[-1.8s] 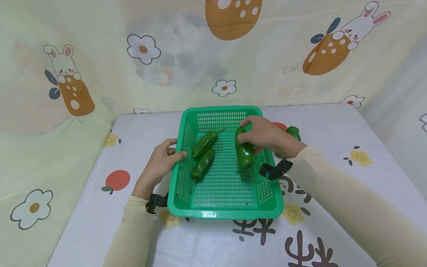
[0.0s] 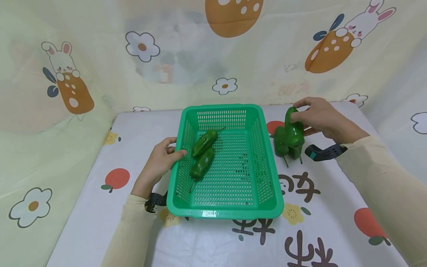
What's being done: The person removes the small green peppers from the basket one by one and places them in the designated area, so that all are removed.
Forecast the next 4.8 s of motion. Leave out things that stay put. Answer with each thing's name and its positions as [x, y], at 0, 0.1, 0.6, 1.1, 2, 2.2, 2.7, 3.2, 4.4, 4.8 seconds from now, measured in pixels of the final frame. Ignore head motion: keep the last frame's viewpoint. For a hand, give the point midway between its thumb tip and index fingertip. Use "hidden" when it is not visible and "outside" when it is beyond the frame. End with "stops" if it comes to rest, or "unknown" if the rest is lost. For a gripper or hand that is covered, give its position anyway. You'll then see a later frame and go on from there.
small green pepper: [294, 129] [295, 129] [304, 131] [308, 133] [310, 137] [310, 138] [308, 139] stops
right hand: [295, 113] [297, 113] [307, 116] [312, 120] [314, 126] [313, 127] [312, 128] [312, 129] [307, 119] [286, 111]

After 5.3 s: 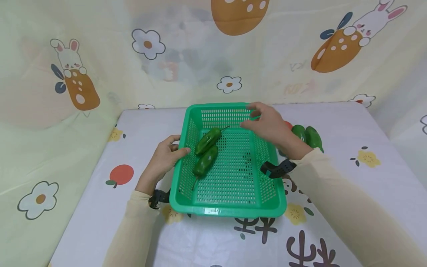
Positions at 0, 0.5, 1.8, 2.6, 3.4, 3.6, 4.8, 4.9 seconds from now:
small green pepper: [206, 162] [206, 162] [216, 165] [233, 154] [253, 152] [261, 152] [294, 162] [293, 165]
right hand: [250, 115] [224, 138] [220, 153] [236, 139] [254, 135] [261, 136] [294, 145] [293, 147]

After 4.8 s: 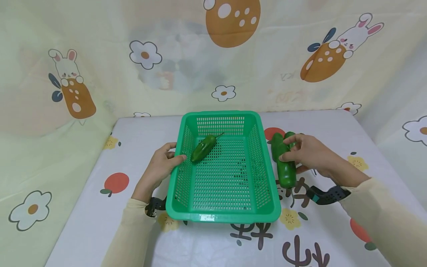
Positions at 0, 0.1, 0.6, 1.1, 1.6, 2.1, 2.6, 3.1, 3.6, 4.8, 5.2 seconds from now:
small green pepper: [286, 167] [286, 170] [284, 180] [285, 185] [285, 186] [285, 187] [282, 176] stops
right hand: [286, 150] [286, 152] [285, 164] [284, 169] [284, 170] [286, 169] [281, 154] [254, 136] [223, 134] [212, 144] [208, 142]

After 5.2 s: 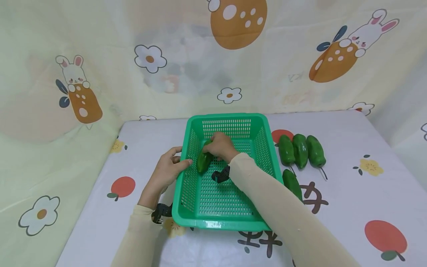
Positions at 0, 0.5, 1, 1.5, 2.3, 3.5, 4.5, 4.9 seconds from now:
small green pepper: [205, 158] [206, 160] [207, 159] [209, 156] [217, 154] [230, 153] [244, 154] [252, 156]
right hand: [214, 145] [210, 146] [211, 145] [214, 143] [221, 142] [234, 141] [247, 140] [254, 141]

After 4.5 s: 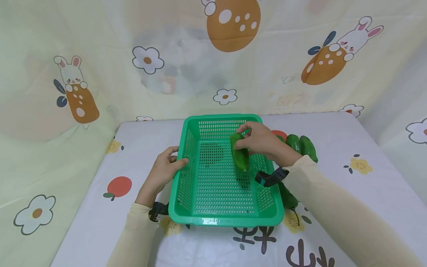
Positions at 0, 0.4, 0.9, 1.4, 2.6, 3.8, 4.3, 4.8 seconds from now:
small green pepper: [240, 153] [246, 154] [259, 157] [271, 160] [298, 179] [303, 191] stops
right hand: [242, 140] [249, 141] [259, 142] [272, 145] [299, 162] [305, 175] stops

